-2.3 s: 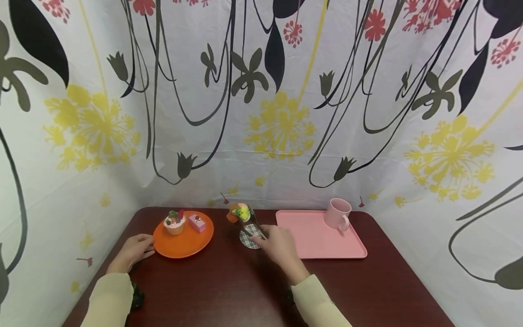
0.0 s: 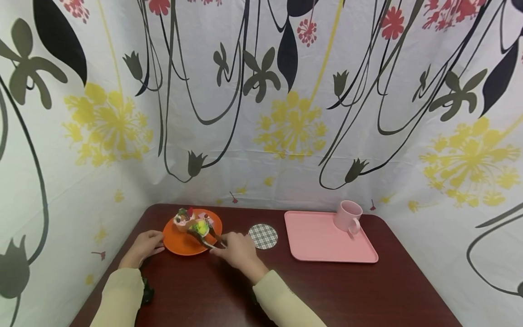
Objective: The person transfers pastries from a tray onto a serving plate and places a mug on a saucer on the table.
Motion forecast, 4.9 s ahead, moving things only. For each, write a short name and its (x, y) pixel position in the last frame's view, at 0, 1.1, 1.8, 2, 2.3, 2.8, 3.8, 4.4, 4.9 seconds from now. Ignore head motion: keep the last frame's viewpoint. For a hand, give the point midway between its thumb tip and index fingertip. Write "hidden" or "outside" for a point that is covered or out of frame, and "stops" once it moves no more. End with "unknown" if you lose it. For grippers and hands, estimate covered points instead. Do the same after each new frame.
metal tongs: (223, 246) (220, 247) (225, 250) (227, 250) (234, 252) (251, 255) (275, 256) (297, 254) (319, 261)
right hand: (218, 246) (218, 248) (225, 253) (227, 253) (232, 254) (250, 253) (272, 253) (292, 252) (316, 255)

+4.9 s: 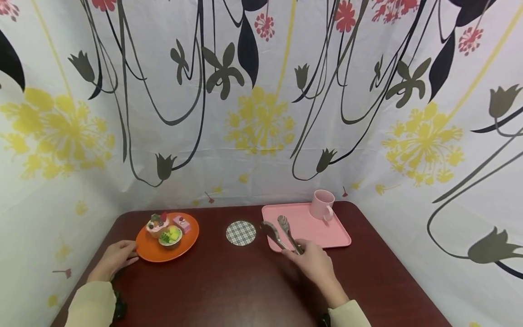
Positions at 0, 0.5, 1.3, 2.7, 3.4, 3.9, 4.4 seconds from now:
metal tongs: (294, 251) (320, 254) (346, 261) (350, 266) (350, 267) (351, 268) (345, 267)
right hand: (291, 246) (317, 252) (344, 255) (353, 265) (351, 269) (350, 267) (357, 239)

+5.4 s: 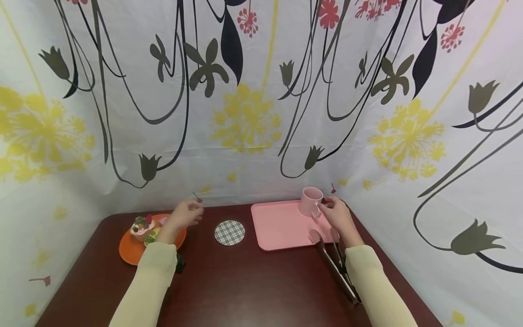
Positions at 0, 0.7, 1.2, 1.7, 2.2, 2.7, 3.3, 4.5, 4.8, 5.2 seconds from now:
pink mug: (311, 202) (311, 202) (311, 202) (311, 201) (311, 201) (310, 200) (310, 200) (300, 193) (293, 195) (286, 196)
left hand: (207, 209) (218, 224) (220, 230) (218, 230) (220, 231) stops
right hand: (327, 200) (323, 206) (322, 211) (322, 210) (320, 210) (320, 208) (320, 208) (311, 201) (307, 202) (299, 203)

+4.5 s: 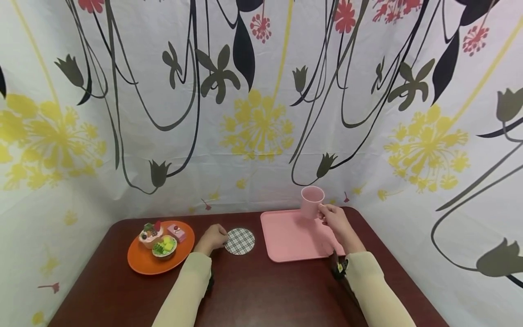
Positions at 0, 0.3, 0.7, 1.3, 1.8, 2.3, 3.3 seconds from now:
pink mug: (311, 202) (305, 203) (297, 204) (280, 207) (265, 212) (252, 220) hidden
right hand: (323, 210) (319, 211) (310, 212) (294, 216) (279, 221) (267, 229) unknown

